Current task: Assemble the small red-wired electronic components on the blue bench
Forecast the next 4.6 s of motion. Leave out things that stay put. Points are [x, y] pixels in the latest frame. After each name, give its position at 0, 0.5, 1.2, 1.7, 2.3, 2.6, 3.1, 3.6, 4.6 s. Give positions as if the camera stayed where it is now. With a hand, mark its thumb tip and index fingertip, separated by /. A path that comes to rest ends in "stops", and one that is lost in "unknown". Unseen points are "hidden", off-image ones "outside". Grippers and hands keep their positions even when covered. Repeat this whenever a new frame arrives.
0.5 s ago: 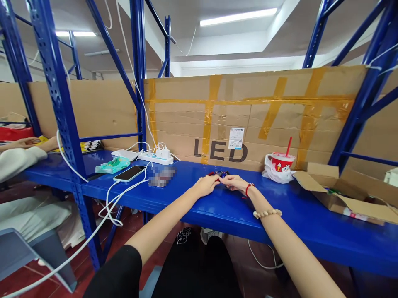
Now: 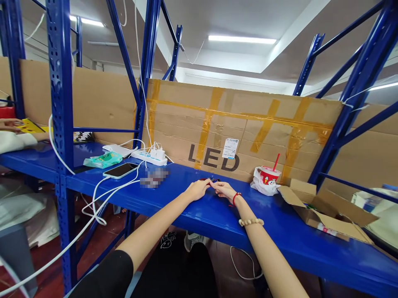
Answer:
left hand: [209, 186]/[211, 186] [207, 188]/[210, 188] [206, 190]/[207, 193] [207, 186]/[207, 190] stops

